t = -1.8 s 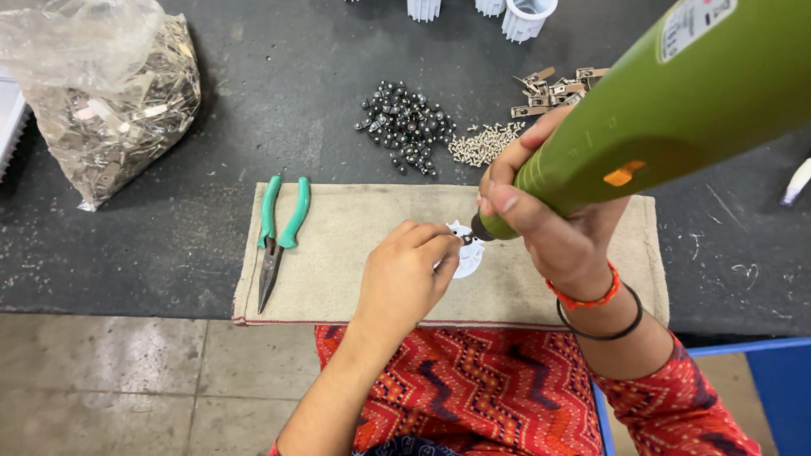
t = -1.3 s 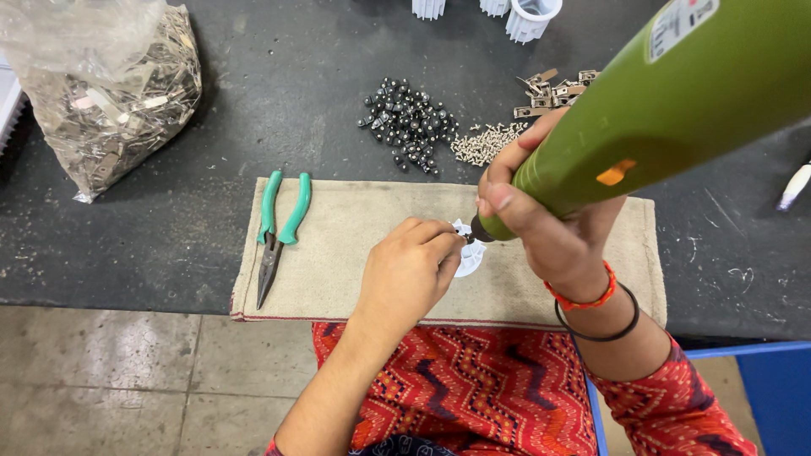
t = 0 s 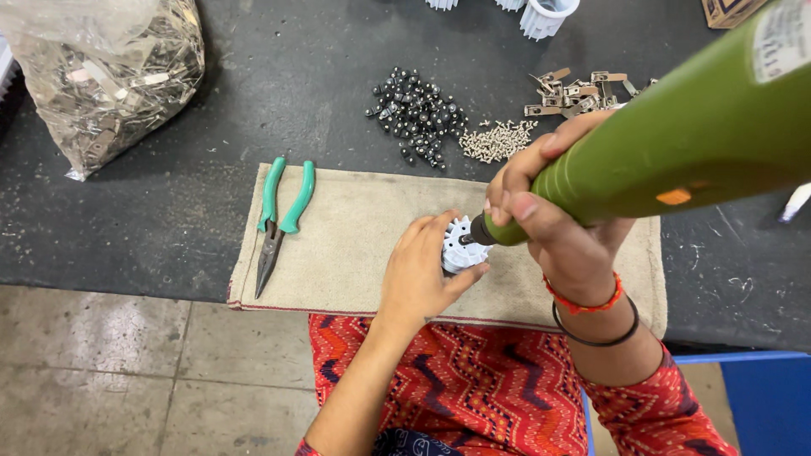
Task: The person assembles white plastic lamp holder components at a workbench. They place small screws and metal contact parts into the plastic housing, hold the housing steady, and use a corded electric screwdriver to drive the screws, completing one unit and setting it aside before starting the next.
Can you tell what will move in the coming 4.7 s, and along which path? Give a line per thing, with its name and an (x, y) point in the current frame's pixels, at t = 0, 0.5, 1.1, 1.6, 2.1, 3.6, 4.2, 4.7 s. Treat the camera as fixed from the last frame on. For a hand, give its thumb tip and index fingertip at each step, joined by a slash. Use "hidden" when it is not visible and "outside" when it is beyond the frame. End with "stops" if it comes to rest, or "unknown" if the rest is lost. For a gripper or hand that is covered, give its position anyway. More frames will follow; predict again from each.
green electric screwdriver: (672, 142) (648, 141) (612, 89) (771, 12) outside stops
white plastic lamp holder housing: (464, 247) (467, 246) (465, 252) (476, 282) (459, 252) (442, 229) (453, 243) (450, 244)
left hand: (484, 267)/(452, 211) (484, 271)/(458, 216) (483, 275)/(461, 219) (513, 299)/(468, 245) (481, 240)/(447, 197) (456, 243)/(431, 189) (486, 263)/(437, 230) (479, 259)/(437, 232)
right hand: (520, 197)/(559, 155) (522, 193)/(552, 155) (492, 186)/(512, 138) (655, 74)/(683, 19) (553, 209)/(544, 179) (491, 257)/(496, 244) (567, 166)/(569, 161) (564, 174)/(566, 168)

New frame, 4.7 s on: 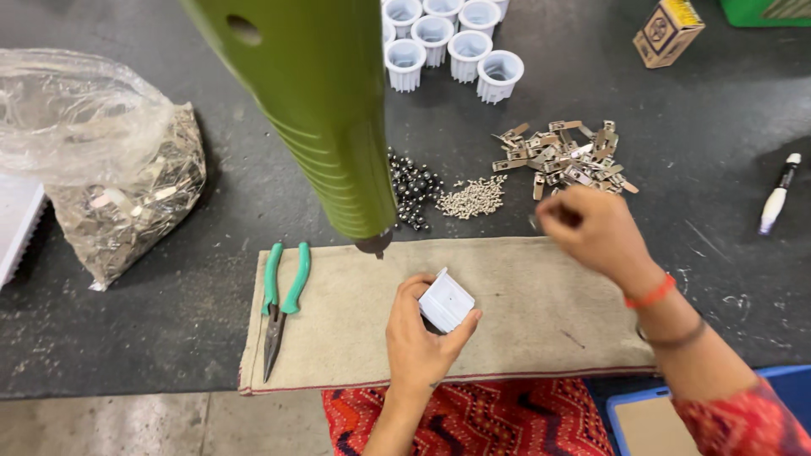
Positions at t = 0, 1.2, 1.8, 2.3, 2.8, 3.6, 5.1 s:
white plastic lamp holder housing: (446, 301) (453, 292) (454, 291) (453, 290) (454, 292) (457, 291) (457, 283)
flat metal contact strip: (537, 220) (453, 290) (464, 283) stops
left hand: (475, 312)/(432, 292) (474, 315)/(442, 260) (471, 314)/(446, 261) (471, 312)/(447, 255) (475, 315)/(453, 259) (475, 300)/(452, 262) (476, 299)/(453, 253)
right hand: (544, 218)/(545, 212) (466, 309)/(472, 296) (465, 312)/(469, 297) (469, 307)/(471, 294) (475, 315)/(467, 297) (507, 183)/(500, 161) (542, 198)/(533, 186)

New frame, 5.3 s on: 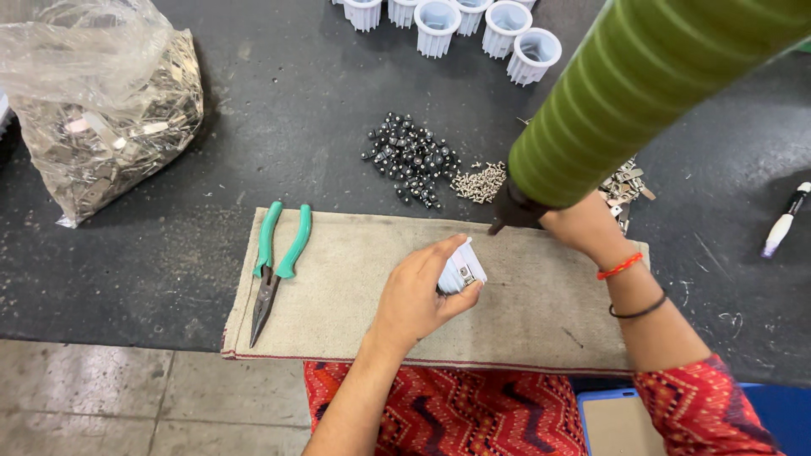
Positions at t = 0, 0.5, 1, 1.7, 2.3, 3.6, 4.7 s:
green electric screwdriver: (627, 82) (627, 82) (627, 82) (627, 82) (627, 82) (575, 54) (658, 235)
right hand: (536, 200)/(531, 174) (525, 213)/(515, 185) (484, 281)/(476, 265) (476, 274)/(477, 265) (476, 265)/(475, 250) (687, 44)/(692, 22) (594, 224)/(617, 214)

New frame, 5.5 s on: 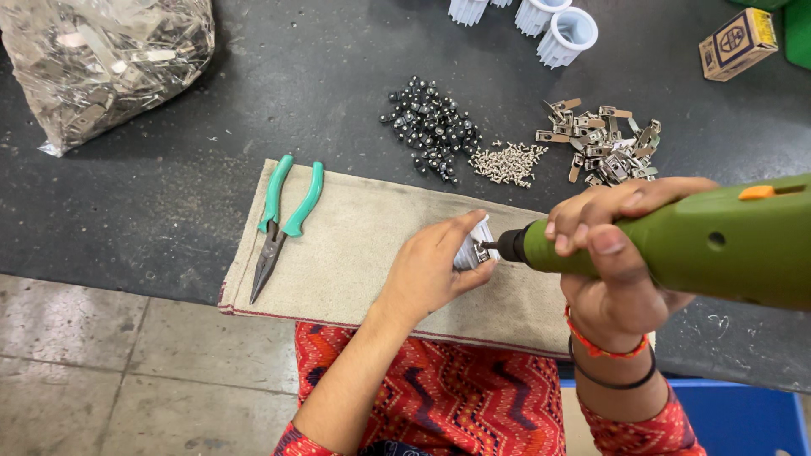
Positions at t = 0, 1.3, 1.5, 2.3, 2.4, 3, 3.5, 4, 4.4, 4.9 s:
green electric screwdriver: (697, 238) (683, 243) (681, 228) outside stops
white plastic lamp holder housing: (475, 246) (487, 249) (485, 249) (468, 266) (471, 277) (468, 288) (480, 310) (462, 248) (458, 244) (470, 252)
flat metal contact strip: (480, 251) (488, 256) (488, 254) (472, 259) (474, 268) (484, 285) (480, 333) hidden hidden hidden
left hand: (492, 265)/(478, 211) (499, 271)/(487, 219) (498, 269)/(486, 215) (490, 287)/(450, 199) (492, 294)/(456, 205) (490, 316)/(483, 232) (516, 348)/(481, 283) (458, 271)/(454, 207) (463, 268)/(444, 213) (456, 282)/(479, 261)
right hand: (608, 225)/(641, 207) (597, 245)/(630, 213) (586, 228)/(613, 207) (596, 231)/(652, 199) (529, 269)/(554, 243) (486, 306)/(509, 288) (520, 295)/(466, 287) (447, 282)/(482, 235) (539, 221)/(539, 210) (550, 178)/(554, 175)

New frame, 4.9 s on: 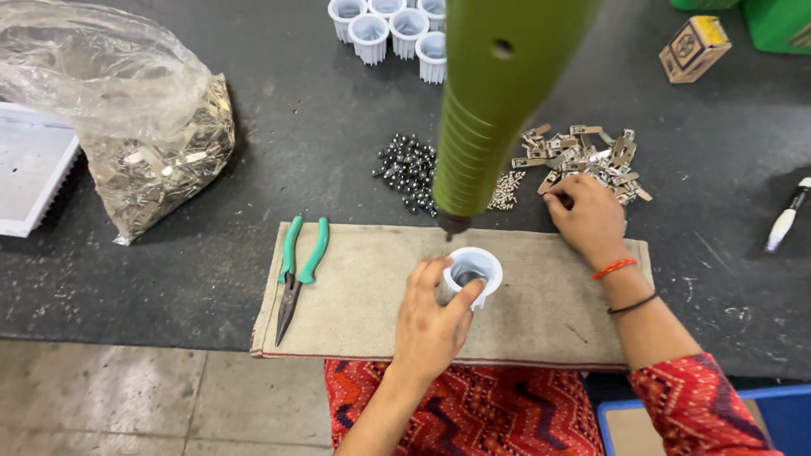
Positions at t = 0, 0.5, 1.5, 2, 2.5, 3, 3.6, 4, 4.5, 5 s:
white plastic lamp holder housing: (471, 276) (495, 331) (509, 374) (503, 370) (496, 366) (484, 333) (443, 283) (437, 287) (429, 286) (432, 283)
flat metal contact strip: hidden hidden (498, 358) (489, 355) (481, 353) hidden hidden hidden hidden hidden
flat metal contact strip: (549, 182) (549, 182) (549, 182) (549, 182) (549, 182) (549, 182) (537, 191) (530, 196) (525, 233) (529, 228)
left hand: (465, 307)/(479, 284) (482, 347)/(494, 352) (492, 377)/(501, 322) (485, 388)/(494, 337) (430, 319)/(465, 309) (494, 368)/(484, 297) (439, 284)/(432, 253) (455, 309)/(427, 257) (456, 299)/(424, 266) (455, 299)/(426, 249)
right hand: (545, 197)/(548, 194) (537, 201)/(547, 188) (481, 400)/(517, 337) (478, 402)/(507, 325) (480, 406)/(497, 328) (483, 357)/(488, 296) (547, 189)/(530, 171) (529, 197)/(526, 196) (518, 233)/(515, 223) (505, 236)/(507, 223)

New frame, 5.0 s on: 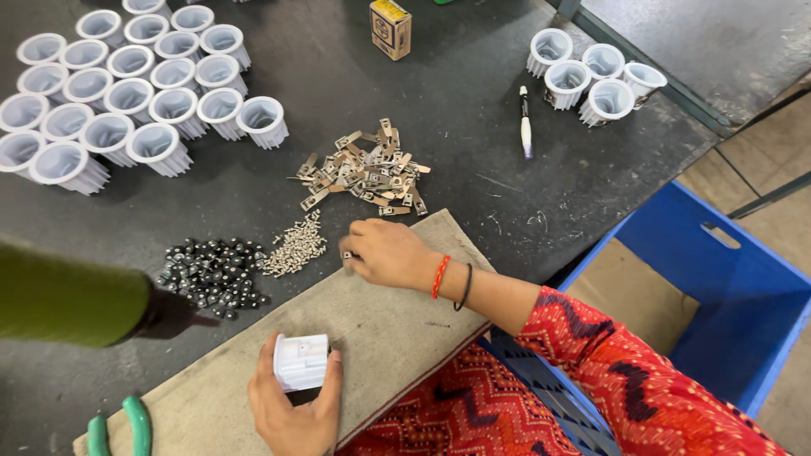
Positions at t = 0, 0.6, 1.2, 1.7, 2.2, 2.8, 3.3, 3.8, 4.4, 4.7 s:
white plastic lamp holder housing: (302, 361) (312, 360) (322, 349) (318, 350) (328, 347) (330, 338) (327, 340) (332, 337) (322, 346) (324, 342)
flat metal contact strip: (348, 256) (354, 263) (354, 302) (363, 299) (374, 306) (374, 301) (324, 318) (293, 353) (279, 357) (270, 360)
left hand: (336, 357)/(273, 336) (343, 356)/(285, 332) (350, 349)/(293, 325) (343, 353)/(289, 345) (357, 344)/(282, 335) (353, 337)/(302, 318) (352, 342)/(294, 319) (362, 339)/(306, 313) (353, 355)/(300, 311) (352, 347)/(301, 313)
right hand: (350, 264)/(344, 251) (361, 270)/(356, 265) (391, 292)/(382, 276) (394, 293)/(395, 281) (400, 300)/(390, 287) (412, 290)/(402, 278) (374, 314)/(369, 303) (351, 341)/(343, 332) (346, 343)/(335, 331) (347, 343)/(332, 335)

